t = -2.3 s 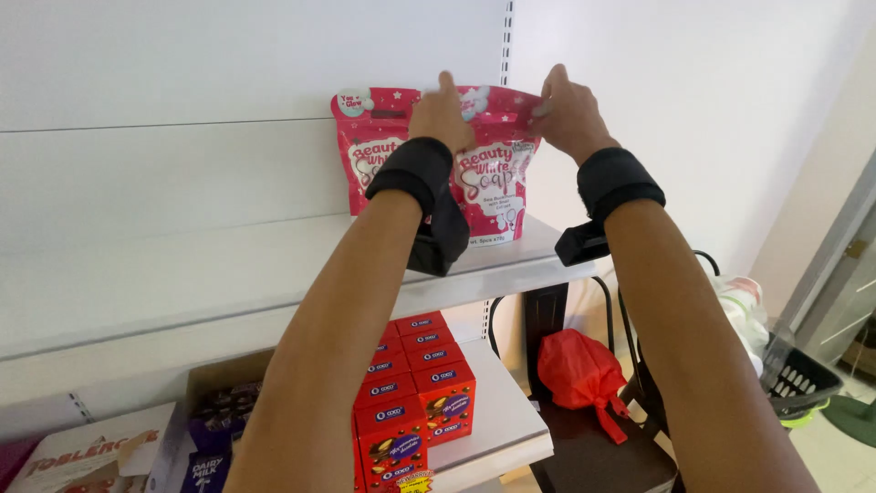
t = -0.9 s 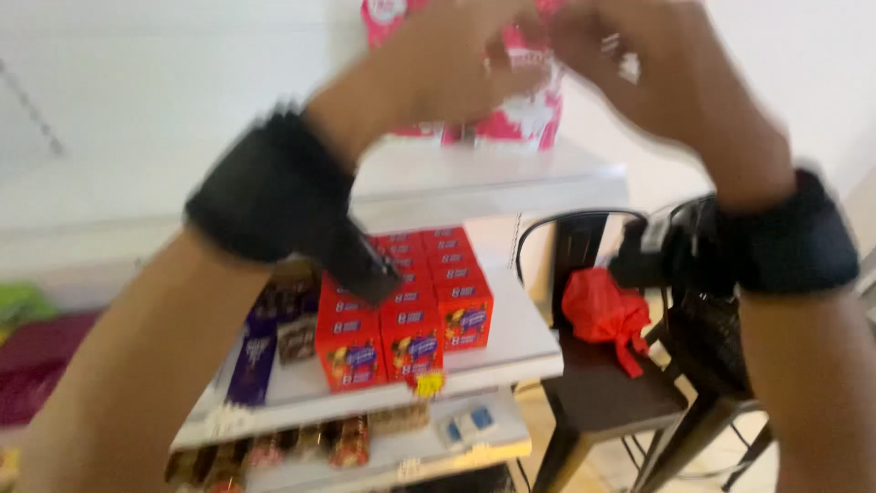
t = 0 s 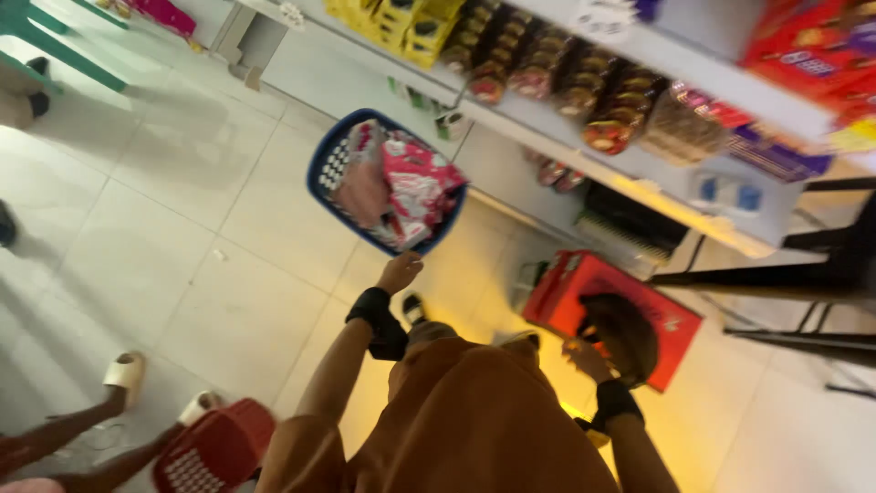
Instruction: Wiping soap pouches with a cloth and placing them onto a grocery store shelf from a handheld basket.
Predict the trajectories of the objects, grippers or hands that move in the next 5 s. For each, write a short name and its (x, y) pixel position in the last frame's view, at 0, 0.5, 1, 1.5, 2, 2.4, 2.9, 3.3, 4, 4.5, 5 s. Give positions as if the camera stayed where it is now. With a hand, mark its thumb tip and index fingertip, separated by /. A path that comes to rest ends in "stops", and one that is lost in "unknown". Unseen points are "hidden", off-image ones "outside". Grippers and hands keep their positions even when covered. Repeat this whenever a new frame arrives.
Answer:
pink Beauty White soap pouch: (418, 178) (418, 178) (418, 178) (418, 178) (418, 178) (414, 179) (391, 171) (341, 95) outside outside outside
pale pink cloth: (361, 189) (361, 189) (380, 193) (388, 190) (383, 187) (438, 255) (416, 213) (413, 175) (276, 108) (268, 126) (357, 113)
left hand: (423, 261)/(418, 258) (386, 228)/(384, 226) (374, 198)/(358, 184) (376, 192)/(365, 175) (366, 184)/(363, 163) (406, 207)/(400, 191) (386, 212)/(389, 202) (352, 153)/(359, 140) (220, 40)/(261, 43) (172, 19)/(234, 27) outside
right hand: (559, 344)/(556, 333) (452, 233)/(452, 233) (401, 216)/(401, 214) (400, 203)/(398, 203) (381, 206)/(387, 199) (435, 263)/(437, 261) (404, 218)/(407, 211) (402, 185)/(399, 179) (245, 130)/(272, 100) (236, 145)/(247, 118) (328, 136)/(352, 103)

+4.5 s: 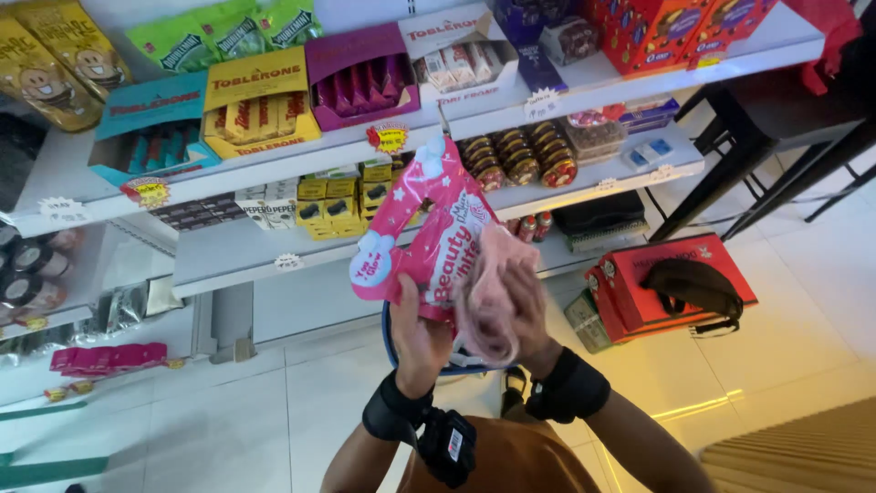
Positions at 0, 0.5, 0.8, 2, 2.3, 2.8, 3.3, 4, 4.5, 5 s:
pink Beauty White soap pouch: (431, 240) (477, 149) (517, 132) (567, 135) (595, 101) (502, 116) (447, 148) (410, 227) (413, 245) (391, 274)
pale pink cloth: (493, 292) (511, 242) (548, 158) (612, 179) (612, 207) (556, 186) (507, 207) (469, 264) (450, 286) (432, 307)
left hand: (399, 269)/(428, 245) (426, 208)/(445, 186) (461, 178)/(478, 158) (536, 129)/(505, 103) (598, 168)/(558, 107) (488, 187)/(496, 169) (436, 207)/(457, 185) (393, 243)/(418, 229) (384, 272)/(427, 253) (367, 283)/(378, 274)
right hand: (471, 328)/(479, 298) (498, 275)/(508, 238) (535, 194)/(552, 143) (574, 202)/(573, 164) (589, 189)/(623, 151) (552, 213)/(537, 154) (480, 231)/(484, 173) (454, 280)/(464, 249) (437, 309)/(437, 267) (439, 325)/(437, 308)

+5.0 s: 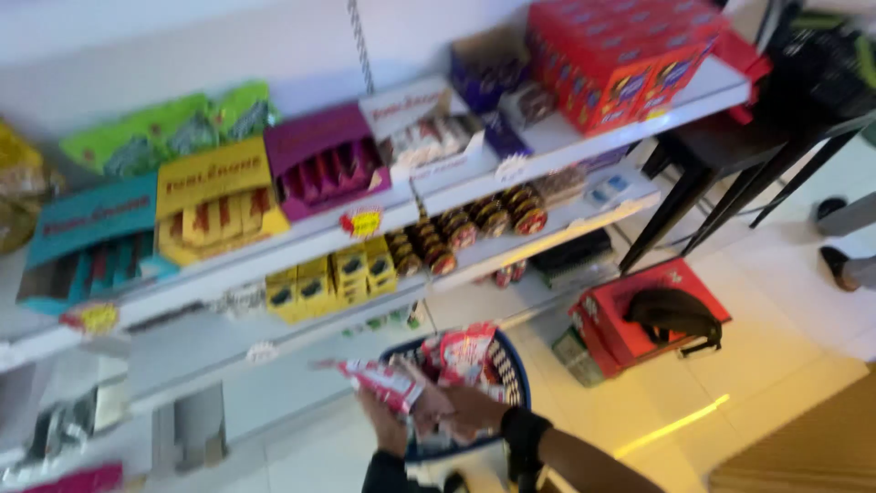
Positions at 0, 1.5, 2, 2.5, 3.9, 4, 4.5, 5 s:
pink Beauty White soap pouch: (383, 385) outside outside outside hidden hidden hidden hidden
pale pink cloth: (430, 401) hidden hidden hidden (443, 385) stops
left hand: (356, 385)/(367, 368) outside outside outside (591, 312)/(583, 314) (565, 350)/(559, 351) (476, 442)/(473, 444) (440, 396)/(431, 391)
right hand: (440, 422)/(435, 400) outside outside outside (622, 283)/(616, 286) (617, 312)/(613, 313) (613, 367)/(616, 370) (520, 364)/(515, 364)

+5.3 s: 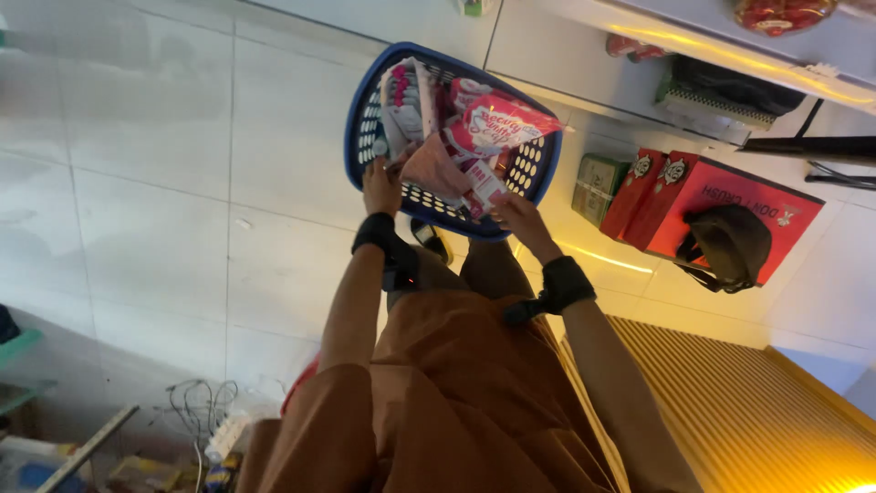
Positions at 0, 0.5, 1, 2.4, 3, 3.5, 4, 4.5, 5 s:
pink Beauty White soap pouch: (502, 125) (502, 125) (502, 125) (502, 125) (502, 125) (502, 125) (502, 125) (502, 125) (465, 175)
pale pink cloth: (433, 167) (429, 175) (425, 173) (442, 200) (451, 190) (453, 182) (467, 161) (487, 224) (483, 216)
left hand: (394, 171)/(386, 155) (434, 192)/(419, 184) (390, 158)/(384, 151) (411, 139)/(399, 138) (405, 131)/(396, 132) (406, 124)/(393, 119) (480, 157)/(479, 131) (497, 190)/(505, 154) (447, 184)/(434, 149)
right hand: (499, 204)/(494, 201) (443, 187)/(435, 156) (469, 206)/(473, 186) (483, 268)/(484, 253) (495, 268)/(495, 259) (523, 244)/(513, 227) (487, 180)/(480, 164) (495, 218)/(502, 191) (490, 210)/(487, 207)

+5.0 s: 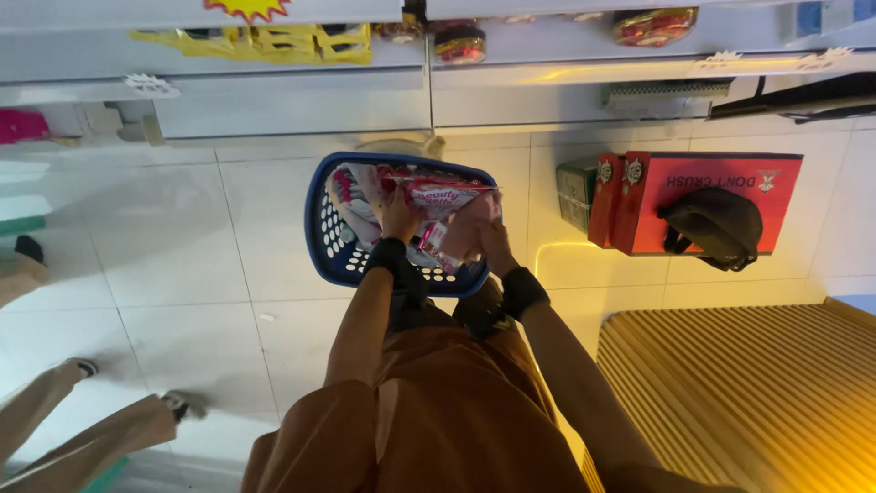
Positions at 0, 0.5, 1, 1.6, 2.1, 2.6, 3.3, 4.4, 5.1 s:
pink Beauty White soap pouch: (441, 197) (452, 195) (407, 180) (250, 91) (185, 217) (128, 172) (226, 199) (180, 159) (259, 191)
pale pink cloth: (469, 229) (479, 204) (460, 175) (259, 210) (169, 189) (245, 170) (371, 157) (228, 297) (385, 179)
left hand: (428, 211)/(405, 184) (422, 216)/(420, 185) (410, 219)/(400, 196) (278, 256)/(254, 176) (262, 298)/(247, 272) (194, 246)/(180, 190) (197, 240)/(204, 207) (234, 309)/(285, 222) (213, 231)/(303, 196)
right hand: (474, 221)/(472, 219) (468, 205)/(461, 200) (447, 203)/(451, 186) (262, 254)/(236, 199) (204, 288)/(155, 246) (267, 246)/(246, 191) (340, 261)/(353, 180) (270, 371)/(242, 294) (369, 246)/(345, 207)

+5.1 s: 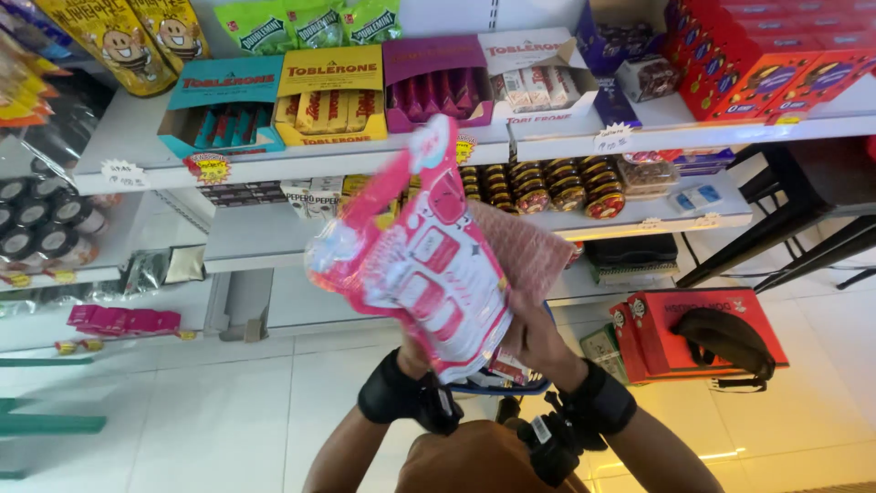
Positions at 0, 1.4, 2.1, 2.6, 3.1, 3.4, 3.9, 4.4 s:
pink Beauty White soap pouch: (427, 267) (456, 289) (718, 160) outside outside outside outside outside
left hand: (386, 297)/(449, 274) (479, 319)/(438, 293) (754, 178)/(723, 106) outside outside outside outside outside
right hand: (514, 297)/(485, 278) (485, 325)/(475, 302) (760, 197)/(739, 172) outside outside outside outside outside

